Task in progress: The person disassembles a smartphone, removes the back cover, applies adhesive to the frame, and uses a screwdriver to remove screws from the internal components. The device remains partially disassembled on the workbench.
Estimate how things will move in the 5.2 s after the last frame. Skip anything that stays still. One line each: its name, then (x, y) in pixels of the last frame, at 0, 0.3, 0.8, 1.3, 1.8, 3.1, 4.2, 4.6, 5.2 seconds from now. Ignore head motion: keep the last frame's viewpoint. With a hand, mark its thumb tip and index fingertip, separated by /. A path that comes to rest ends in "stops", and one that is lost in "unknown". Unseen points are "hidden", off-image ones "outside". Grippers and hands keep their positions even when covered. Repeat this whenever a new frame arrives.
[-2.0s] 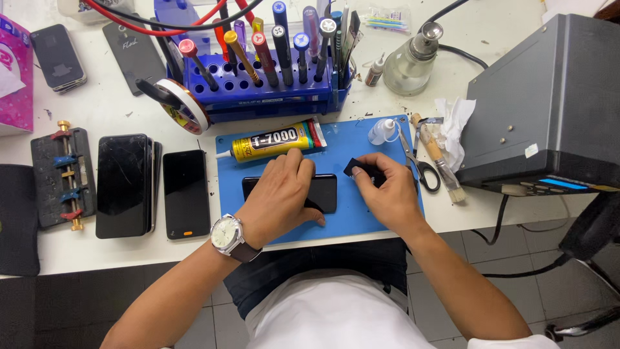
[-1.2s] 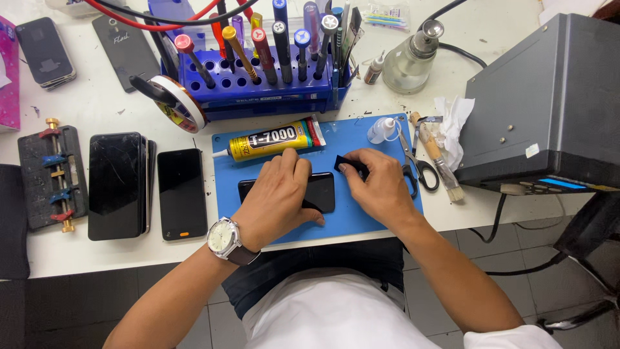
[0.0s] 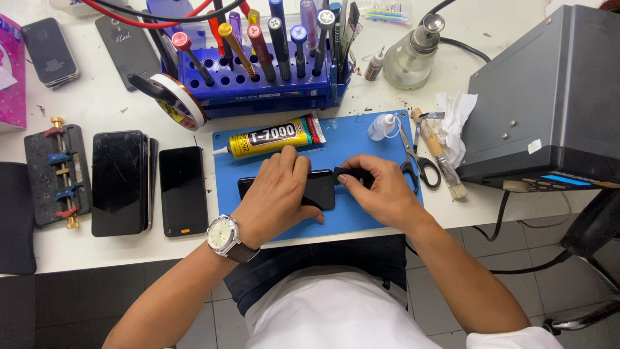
black smartphone under repair: (287, 193) (287, 193) (287, 193) (287, 193) (287, 193) (287, 194) (295, 185) (294, 184) (299, 180)
thin black pry card: (352, 177) (354, 181) (351, 181) (347, 172) (344, 170) (350, 192) (359, 179) stops
left hand: (319, 222)/(304, 177) (319, 223)/(304, 176) (318, 223)/(303, 177) (317, 224)/(303, 178) (317, 226)/(302, 180) (320, 224)/(304, 176) (318, 201)/(310, 155) (317, 197)/(311, 153) (329, 185)/(309, 144)
right hand: (342, 176)/(340, 169) (345, 181)/(337, 179) (339, 181)/(334, 176) (337, 170)/(332, 167) (333, 171)/(327, 170) (340, 195)/(336, 198) (343, 183)/(343, 190) (340, 182)/(341, 190) (344, 168)/(346, 178)

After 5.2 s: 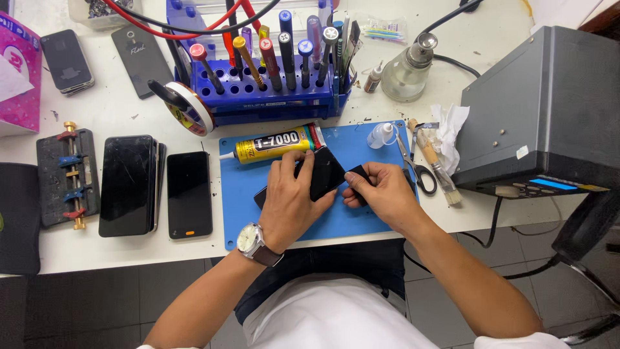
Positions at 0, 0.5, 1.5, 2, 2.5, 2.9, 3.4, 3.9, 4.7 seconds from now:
black smartphone under repair: (301, 185) (304, 189) (300, 194) (300, 193) (299, 196) (301, 199) (304, 199) stops
left hand: (330, 191)/(312, 151) (332, 197)/(307, 153) (317, 212)/(315, 154) (321, 210)/(317, 155) (329, 212)/(315, 154) (339, 205)/(314, 158) (335, 160)/(312, 155) (340, 160)/(318, 160) (332, 153)/(314, 159)

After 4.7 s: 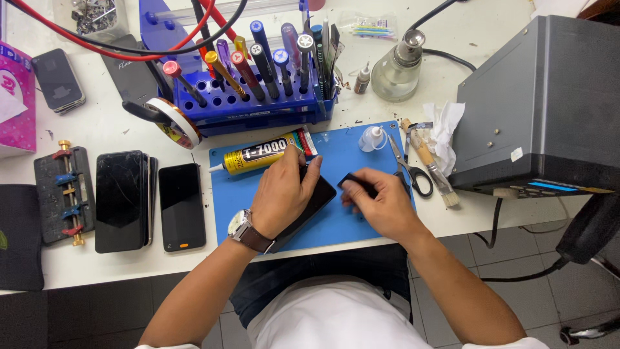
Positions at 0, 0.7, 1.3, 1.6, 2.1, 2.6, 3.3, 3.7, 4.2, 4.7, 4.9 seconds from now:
small clear plastic dropper bottle: (371, 140) (371, 140) (365, 151) (370, 164) (375, 171) (368, 192) (365, 196) (363, 196) (362, 198) (359, 198) (365, 193)
left hand: (319, 159)/(302, 165) (325, 149)/(307, 158) (316, 140)/(302, 151) (308, 139)/(300, 157) (306, 138)/(296, 156) (307, 139)/(296, 155) (301, 139)/(291, 154) stops
right hand: (344, 182)/(341, 190) (362, 163)/(386, 157) (369, 137)/(365, 138) (371, 143)/(362, 148) (364, 159)/(356, 158) (358, 193)/(351, 159) (357, 203)/(350, 185) (354, 202)/(349, 188) (353, 203)/(348, 191) (351, 202)/(346, 190) (352, 196)/(350, 180)

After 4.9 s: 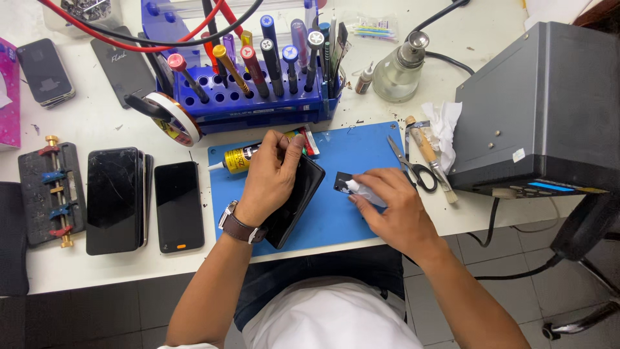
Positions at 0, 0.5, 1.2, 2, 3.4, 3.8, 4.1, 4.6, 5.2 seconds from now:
black smartphone under repair: (292, 203) (299, 205) (293, 212) (295, 213) stops
thin black pry card: (352, 184) (352, 184) (350, 183) (361, 195) (350, 198) stops
small clear plastic dropper bottle: (367, 193) (363, 151) stops
left hand: (301, 137)/(290, 153) (313, 143)/(298, 156) (312, 154)/(294, 163) (315, 156)/(297, 164) (312, 158)/(297, 169) (312, 158)/(296, 169) (316, 163)/(298, 169) (321, 169)/(302, 173) (323, 170)/(304, 175)
right hand: (354, 195)/(353, 179) (356, 156)/(368, 136) (349, 190)/(361, 175) (362, 192)/(357, 185) (351, 194)/(340, 178) (349, 194)/(339, 177) (349, 194)/(338, 178) (348, 192)/(335, 177) (342, 196)/(332, 180)

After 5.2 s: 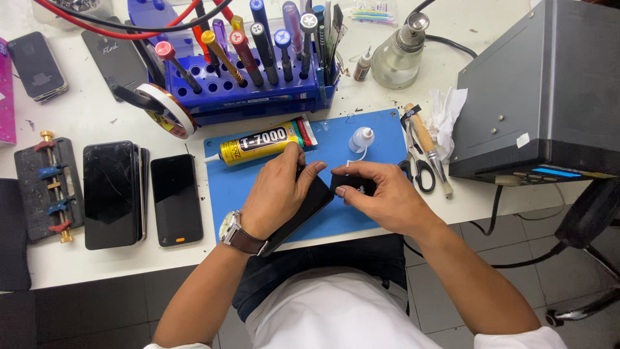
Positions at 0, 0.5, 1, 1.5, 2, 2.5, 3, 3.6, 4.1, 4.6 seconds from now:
black smartphone under repair: (294, 210) (293, 208) (294, 204) (292, 197) (289, 195) (290, 196) (294, 194) (301, 184) (295, 183) (298, 176)
thin black pry card: (352, 185) (352, 187) (348, 181) (342, 176) (333, 176) (324, 194) (335, 191) (343, 184) (339, 180) (339, 178)
left hand: (322, 162)/(303, 167) (318, 159)/(300, 165) (312, 152)/(292, 159) (300, 141)/(282, 150) (289, 136)/(274, 149) (290, 135)/(277, 148) (308, 162)/(287, 148) (317, 212)/(275, 168) (307, 211)/(266, 167) (305, 204)/(267, 163)
right hand: (342, 188)/(332, 172) (338, 191)/(332, 176) (331, 180)/(329, 188) (321, 174)/(319, 184) (313, 173)/(310, 186) (306, 193)/(305, 208) (315, 192)/(318, 199) (324, 185)/(328, 191) (323, 177)/(321, 186) (322, 175)/(318, 184)

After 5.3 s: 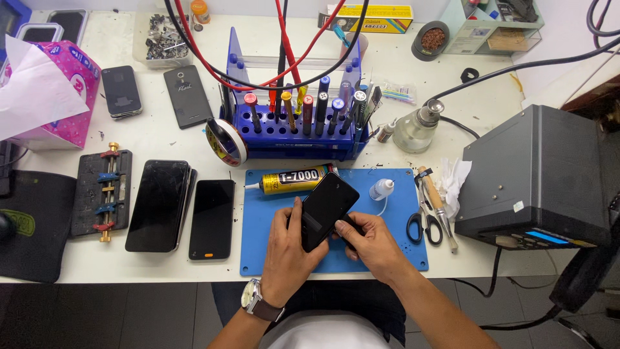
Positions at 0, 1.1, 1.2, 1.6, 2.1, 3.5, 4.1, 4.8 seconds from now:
thin black pry card: (351, 225) (349, 221) (347, 221) (341, 234) (347, 223) (342, 236) stops
left hand: (324, 239)/(298, 197) (321, 237)/(298, 195) (322, 236)/(296, 194) (324, 239)/(295, 195) (315, 234)/(292, 196) (314, 235)/(308, 200) (310, 234)/(310, 203) (306, 232)/(317, 205)
right hand: (337, 223)/(333, 232) (337, 216)/(333, 231) (333, 217)/(330, 232) (326, 231)/(322, 241) (344, 211)/(331, 222) (334, 208)/(341, 185) (336, 211)/(340, 195) (336, 213)/(343, 203)

